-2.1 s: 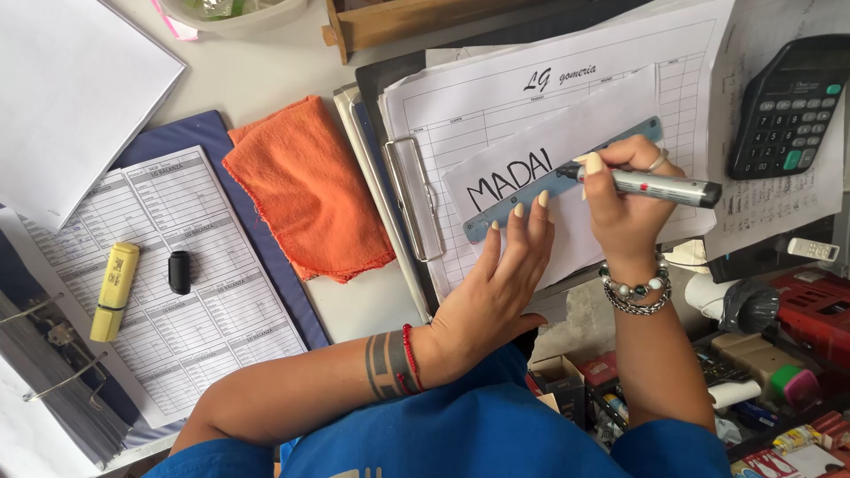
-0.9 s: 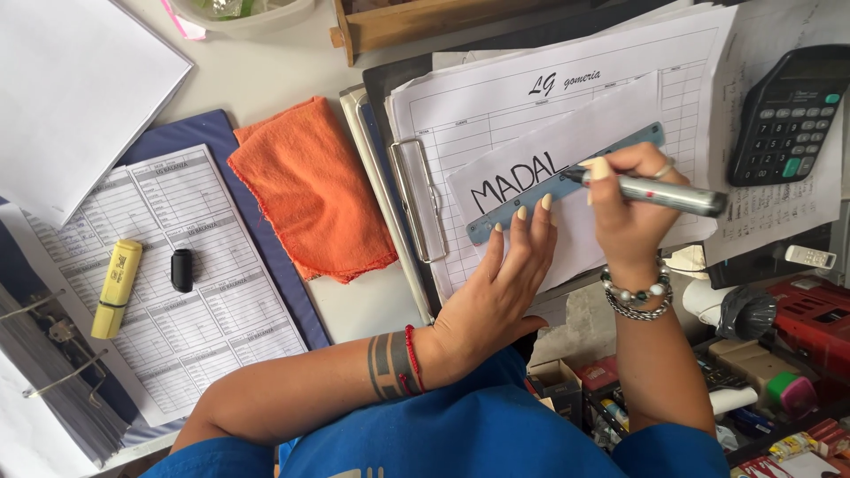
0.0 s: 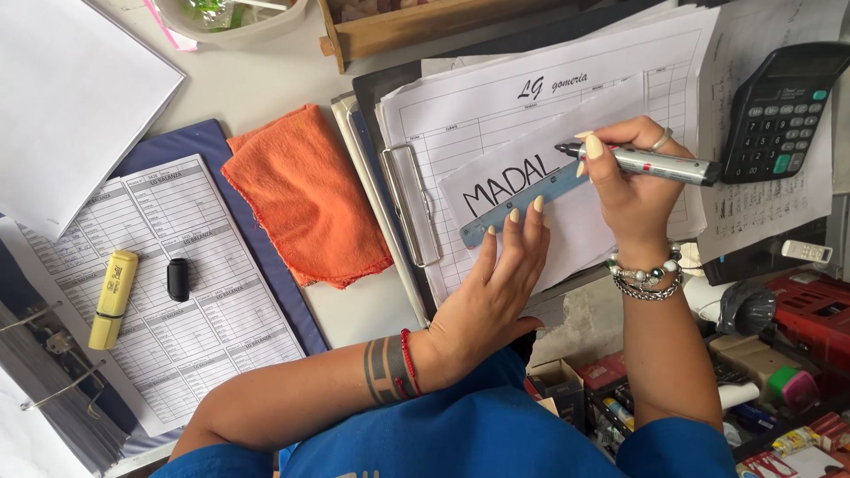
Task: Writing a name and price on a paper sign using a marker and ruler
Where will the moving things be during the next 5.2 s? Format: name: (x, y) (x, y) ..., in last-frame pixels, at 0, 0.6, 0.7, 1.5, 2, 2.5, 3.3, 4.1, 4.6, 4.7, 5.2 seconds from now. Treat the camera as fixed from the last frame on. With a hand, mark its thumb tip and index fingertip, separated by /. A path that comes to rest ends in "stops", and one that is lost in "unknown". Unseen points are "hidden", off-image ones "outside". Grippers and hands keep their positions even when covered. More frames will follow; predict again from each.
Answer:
grey marker with black tip: (637, 161) (644, 168) (652, 170) (663, 172) (645, 169) (635, 166) (655, 168) (649, 171) (643, 173) (645, 173) (649, 180)
right hand: (590, 137)/(590, 141) (597, 146)/(597, 160) (603, 145)/(605, 161) (619, 143)/(621, 159) (603, 139)/(599, 151) (594, 137)/(593, 142) (616, 137)/(611, 148) (610, 140)/(605, 152) (604, 143)/(599, 153) (606, 142)/(598, 150) (608, 151)/(599, 163)

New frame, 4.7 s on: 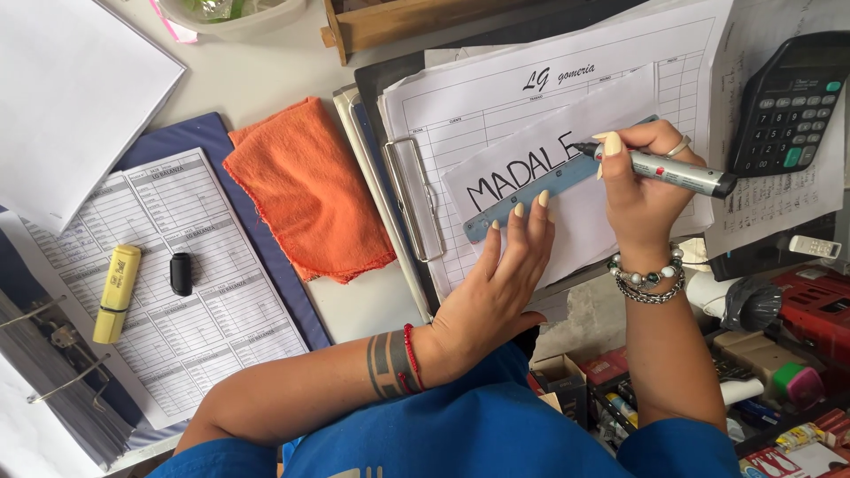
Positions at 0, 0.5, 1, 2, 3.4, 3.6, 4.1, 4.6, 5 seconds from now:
grey marker with black tip: (653, 166) (657, 173) (665, 169) (677, 169) (670, 144) (685, 141) (662, 140) (689, 143) (685, 137)
right hand: (613, 134)/(606, 143) (615, 144)/(606, 156) (622, 139)/(617, 149) (632, 144)/(634, 152) (616, 127)/(619, 143) (633, 118)/(630, 132) (612, 115)/(611, 122) (638, 120)/(639, 134) (642, 108)/(643, 118)

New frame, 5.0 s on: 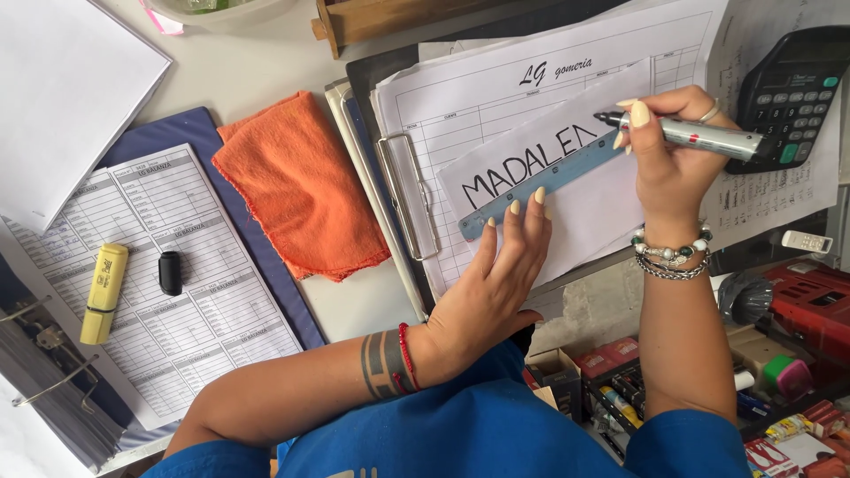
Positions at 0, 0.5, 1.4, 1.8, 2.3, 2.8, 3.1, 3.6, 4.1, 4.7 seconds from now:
grey marker with black tip: (683, 133) (688, 139) (679, 132) (679, 140) (664, 141) (690, 143) (688, 142) (669, 141) stops
right hand: (639, 104)/(641, 113) (634, 114)/(638, 126) (631, 103)/(630, 111) (632, 112)/(630, 120) (614, 114)/(613, 119) (640, 118)/(645, 134) (637, 116)/(640, 134) (617, 114)/(617, 123) (624, 113)/(624, 120) (617, 112)/(614, 120)

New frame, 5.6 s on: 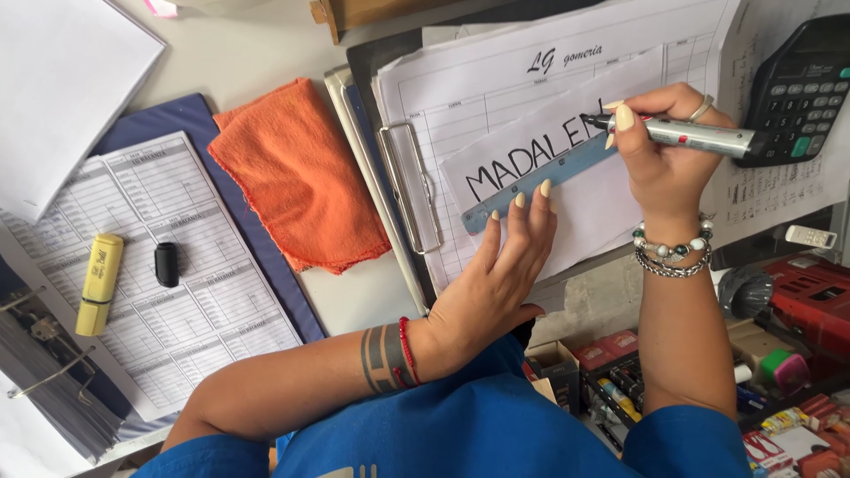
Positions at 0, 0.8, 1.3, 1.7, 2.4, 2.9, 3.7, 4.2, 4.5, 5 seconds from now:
grey marker with black tip: (675, 131) (701, 118) (709, 117) (701, 120) (701, 120) (722, 124) (706, 121) (704, 122) (712, 130) (709, 129)
right hand: (622, 105)/(620, 110) (652, 88)/(652, 94) (661, 88)/(662, 96) (649, 89)/(651, 100) (655, 88)/(655, 94) (677, 93)/(679, 111) (658, 87)/(665, 101) (650, 92)/(657, 99) (658, 103)/(663, 118) (658, 99)/(661, 112)

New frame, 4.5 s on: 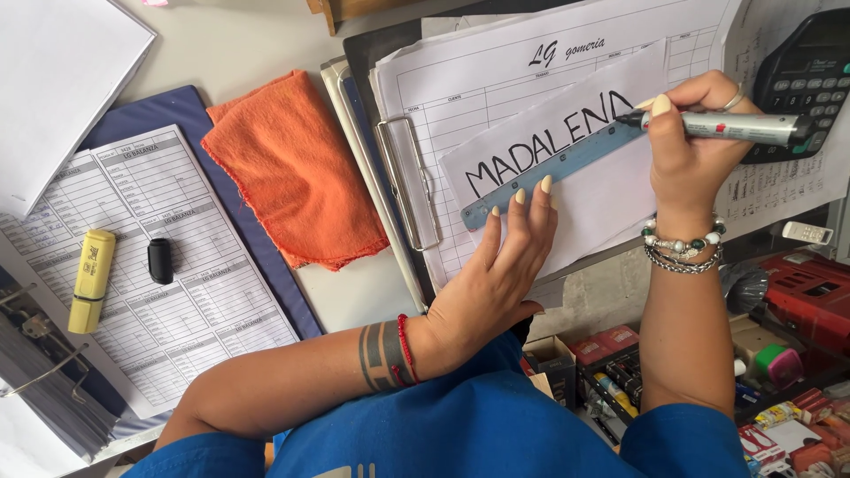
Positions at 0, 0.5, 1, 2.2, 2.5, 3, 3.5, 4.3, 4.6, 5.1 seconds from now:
grey marker with black tip: (715, 125) (712, 124) (714, 126) (740, 125) (686, 196) (669, 233) (674, 241) (675, 231) (690, 236) (622, 220)
blue ruler: (563, 163) (563, 163) (563, 163) (563, 163) (569, 164) (577, 201) (574, 210) (572, 213) (566, 215) (564, 214)
left hand: (541, 304)/(551, 205) (541, 304)/(550, 207) (541, 307)/(550, 206) (540, 307)/(551, 208) (530, 316)/(552, 214) (557, 320)/(562, 258) (544, 311)/(554, 260) (538, 315)/(550, 262) (523, 315)/(543, 262) (523, 309)/(545, 262)
right hand: (660, 97)/(664, 112) (660, 93)/(663, 107) (666, 96)/(667, 108) (710, 90)/(706, 88) (654, 175)/(671, 123) (653, 195)/(677, 165) (682, 206)/(706, 176) (678, 197)/(705, 168) (686, 203)/(717, 164) (580, 190)/(576, 190)

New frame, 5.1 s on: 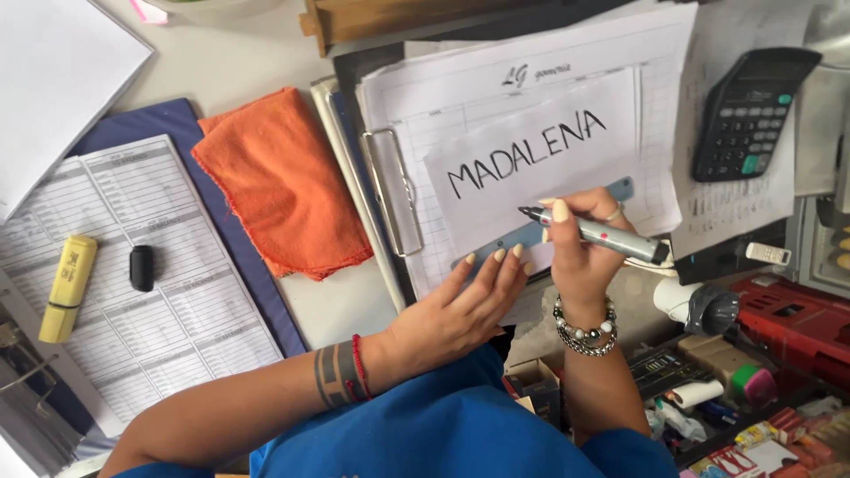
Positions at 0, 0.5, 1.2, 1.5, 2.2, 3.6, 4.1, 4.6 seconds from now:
grey marker with black tip: (594, 232) (587, 231) (620, 246) (624, 251) (622, 252) (601, 225) (588, 224) (580, 228)
left hand: (504, 319)/(524, 272) (504, 311)/(521, 269) (506, 311)/(523, 267) (506, 314)/(523, 270) (503, 310)/(526, 271) (492, 302)/(524, 262) (487, 300)/(523, 262) (485, 300)/(522, 262)
right hand: (554, 204)/(552, 206) (552, 199)/(549, 206) (603, 217)/(630, 199) (612, 213)/(634, 205) (619, 215)/(638, 207) (553, 202)/(560, 207) (544, 198)/(550, 204) (535, 204)/(542, 206)

